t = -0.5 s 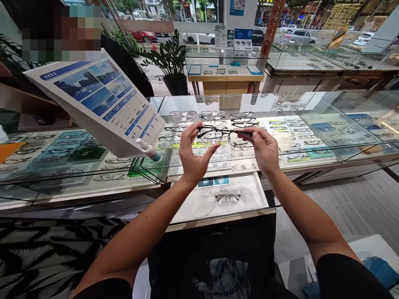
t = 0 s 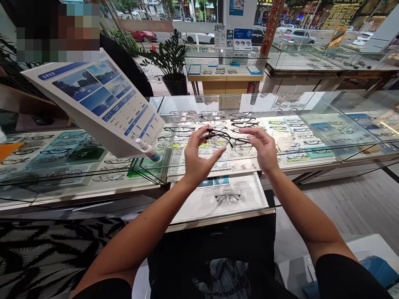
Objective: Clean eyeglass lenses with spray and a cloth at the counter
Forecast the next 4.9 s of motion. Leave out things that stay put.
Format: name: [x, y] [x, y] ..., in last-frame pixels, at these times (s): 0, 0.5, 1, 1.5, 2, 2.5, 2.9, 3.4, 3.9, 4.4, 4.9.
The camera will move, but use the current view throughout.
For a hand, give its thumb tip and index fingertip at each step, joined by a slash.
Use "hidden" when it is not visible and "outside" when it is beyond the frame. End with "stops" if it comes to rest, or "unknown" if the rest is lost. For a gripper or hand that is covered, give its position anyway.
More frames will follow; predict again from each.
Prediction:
black-framed eyeglasses: [229, 140] [229, 146] [231, 146] [233, 134] [237, 129] [249, 125] [253, 122] [253, 122] [253, 120] [252, 118] [254, 114]
left hand: [225, 149]/[210, 126] [229, 154]/[221, 129] [229, 155]/[219, 128] [235, 150]/[233, 152] [241, 138]/[234, 141] [239, 128]/[240, 130] [245, 130]/[246, 130] [244, 133]/[246, 133] [245, 130]/[246, 130] [243, 130]/[244, 127] [249, 118]/[247, 120]
right hand: [246, 136]/[241, 134] [233, 148]/[232, 153] [234, 150]/[232, 153] [236, 141]/[234, 144] [237, 143]/[236, 142] [280, 114]/[280, 137] [221, 172]/[241, 165] [219, 179]/[236, 171] stops

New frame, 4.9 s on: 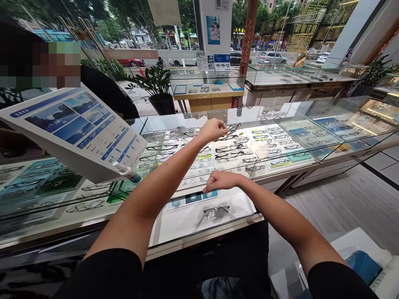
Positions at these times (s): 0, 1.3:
black-framed eyeglasses: [231, 129] [202, 165]
left hand: [227, 132]/[226, 134] [203, 166]/[202, 169]
right hand: [202, 196]/[219, 185] [201, 170]/[207, 166]

